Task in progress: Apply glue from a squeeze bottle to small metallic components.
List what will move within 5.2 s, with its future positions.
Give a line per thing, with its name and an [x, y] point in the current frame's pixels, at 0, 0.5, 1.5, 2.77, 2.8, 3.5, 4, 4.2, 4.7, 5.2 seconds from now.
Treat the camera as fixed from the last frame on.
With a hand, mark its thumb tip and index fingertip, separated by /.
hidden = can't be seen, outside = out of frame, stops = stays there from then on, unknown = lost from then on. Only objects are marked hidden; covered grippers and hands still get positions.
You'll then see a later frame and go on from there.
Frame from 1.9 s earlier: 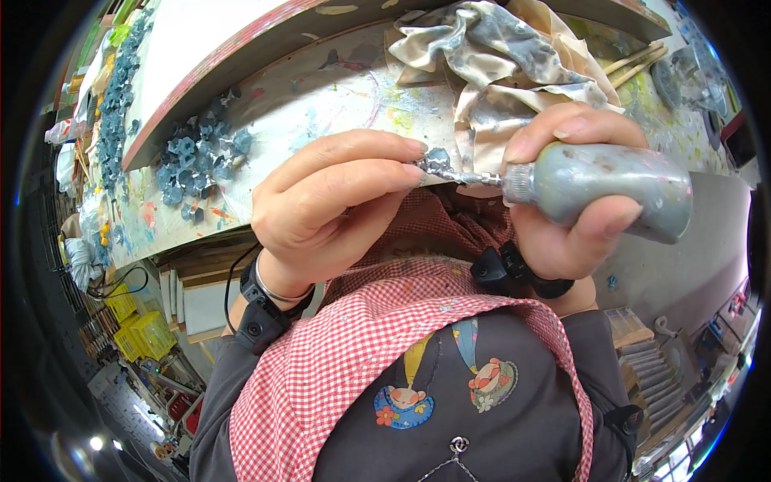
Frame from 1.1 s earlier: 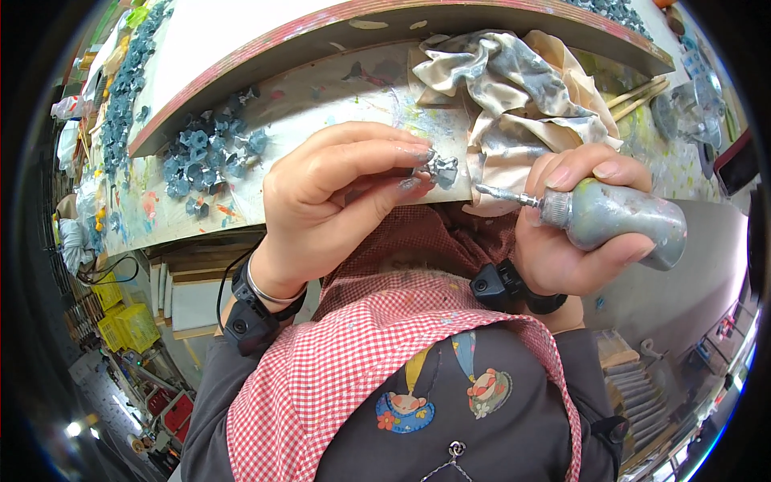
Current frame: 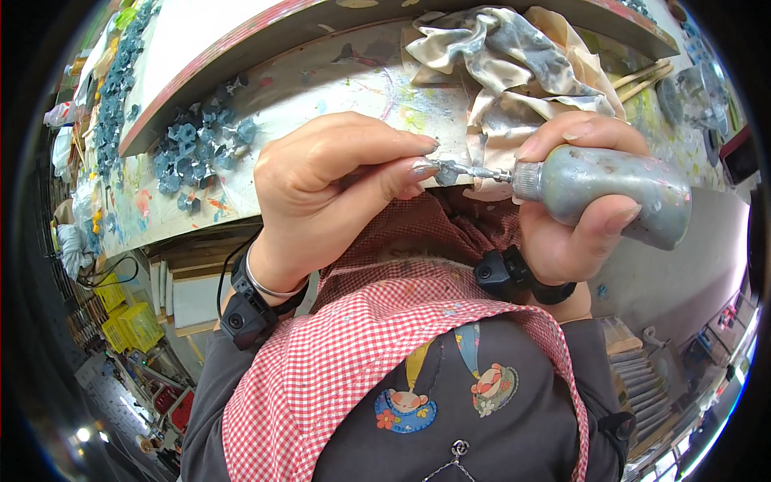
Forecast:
grey squeeze bottle with metal nozzle: [604, 190] [608, 201] [603, 195] [619, 205] [621, 206] [600, 197] [600, 190] [603, 187] [613, 212] [622, 205]
left hand: [420, 168]/[426, 147] [413, 186]/[433, 159] unknown
right hand: [631, 229]/[572, 117] [643, 254]/[581, 129] [622, 238]/[568, 117] [652, 242]/[586, 131] [665, 245]/[598, 132] [622, 238]/[564, 122] [621, 227]/[562, 120] [629, 218]/[569, 115] [649, 289]/[610, 145] [660, 267]/[602, 139]

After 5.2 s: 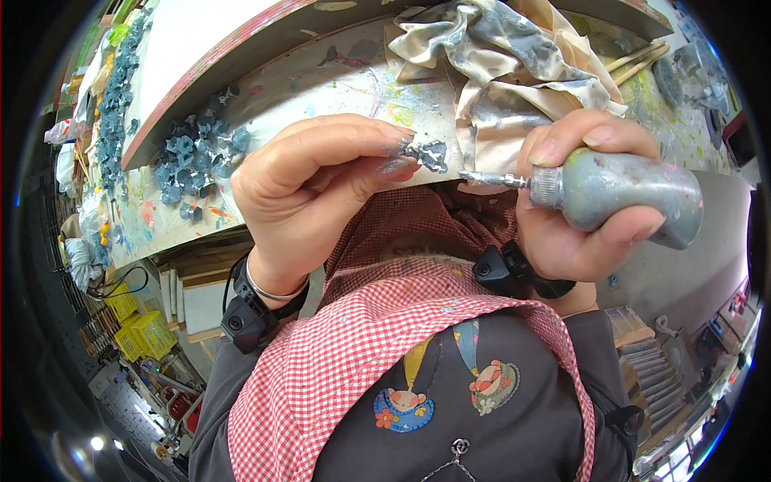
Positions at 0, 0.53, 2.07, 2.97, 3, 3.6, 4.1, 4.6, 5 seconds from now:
grey squeeze bottle with metal nozzle: [619, 192] [605, 166] [599, 191] [685, 181] [684, 178] [675, 159] [667, 157] stops
small blue-grey metallic component: [430, 155] [434, 160] [438, 156] [272, 55] [258, 39] outside outside outside outside
left hand: [394, 169]/[390, 136] [391, 170]/[394, 144] [395, 174]/[407, 152] [280, 83]/[263, 64] [262, 65]/[245, 52] outside outside outside outside
right hand: [663, 257]/[594, 123] [639, 195]/[560, 98] [641, 243]/[565, 109] [706, 219]/[658, 136] [705, 210]/[657, 128] [694, 176]/[651, 117] [682, 171]/[641, 117] [693, 174]/[651, 113] [696, 179]/[652, 116]

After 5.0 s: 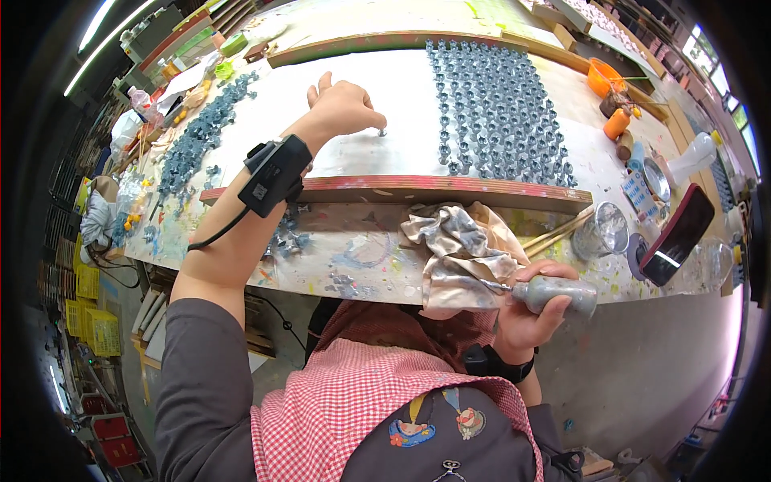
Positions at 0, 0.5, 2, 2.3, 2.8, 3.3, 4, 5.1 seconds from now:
grey squeeze bottle with metal nozzle: [555, 294] [555, 295] [555, 296] [554, 295] [549, 303] [517, 304] [476, 286] [465, 287]
small blue-grey metallic component: [382, 130] [394, 127] [438, 166] hidden hidden hidden hidden hidden
small blue-grey metallic component: hidden hidden hidden hidden [308, 236] [362, 240] [403, 282] [401, 291]
left hand: [378, 125]/[366, 119] [386, 122]/[384, 115] [425, 157]/[436, 159] [364, 165]/[347, 166] [301, 243]/[308, 224] [354, 251]/[353, 231] [386, 291]/[388, 278] [382, 295]/[386, 284]
right hand: [571, 303]/[551, 271] [568, 304]/[549, 271] [567, 304]/[550, 272] [572, 302]/[551, 266] [570, 310]/[548, 271] [542, 315]/[517, 267] [489, 299]/[472, 258] [463, 299]/[455, 257]

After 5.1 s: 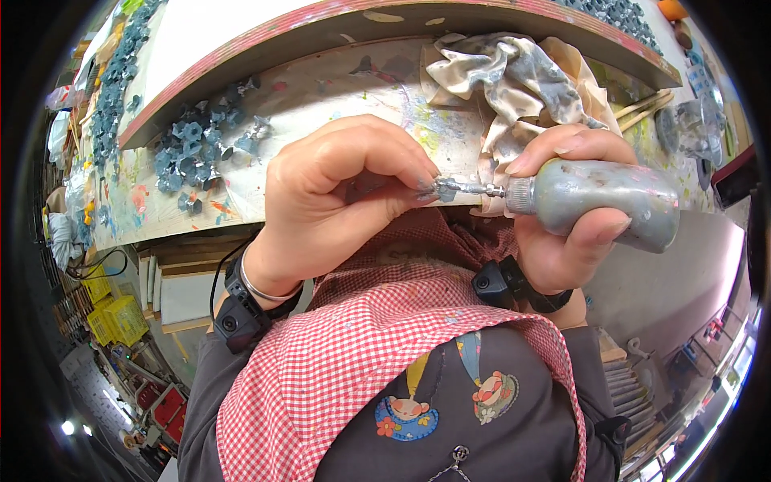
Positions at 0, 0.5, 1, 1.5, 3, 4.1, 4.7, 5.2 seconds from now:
grey squeeze bottle with metal nozzle: [595, 199] [607, 213] [596, 210] [604, 219] [596, 211] [592, 219] [597, 213] [605, 206]
left hand: [407, 199]/[417, 182] [404, 195]/[418, 193] [410, 198]/[421, 196] [413, 203]/[423, 198] [409, 203]/[424, 200] [414, 207]/[428, 186] stops
right hand: [614, 240]/[550, 130] [643, 256]/[581, 144] [628, 253]/[560, 142] [633, 276]/[582, 147] [626, 252]/[567, 143] [622, 270]/[555, 148] [618, 244]/[556, 150] [637, 235]/[573, 136]

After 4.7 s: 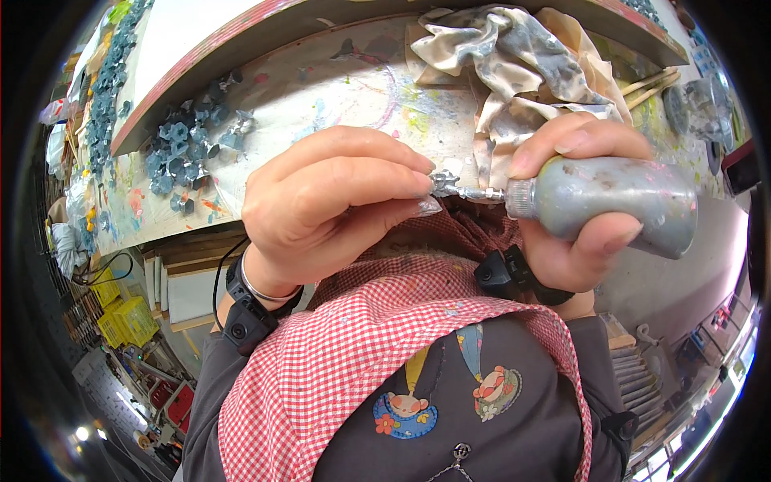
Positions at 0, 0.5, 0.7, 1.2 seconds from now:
right hand: [630, 236]/[557, 128] [652, 226]/[576, 112] [650, 252]/[576, 119] [642, 257]/[572, 126]

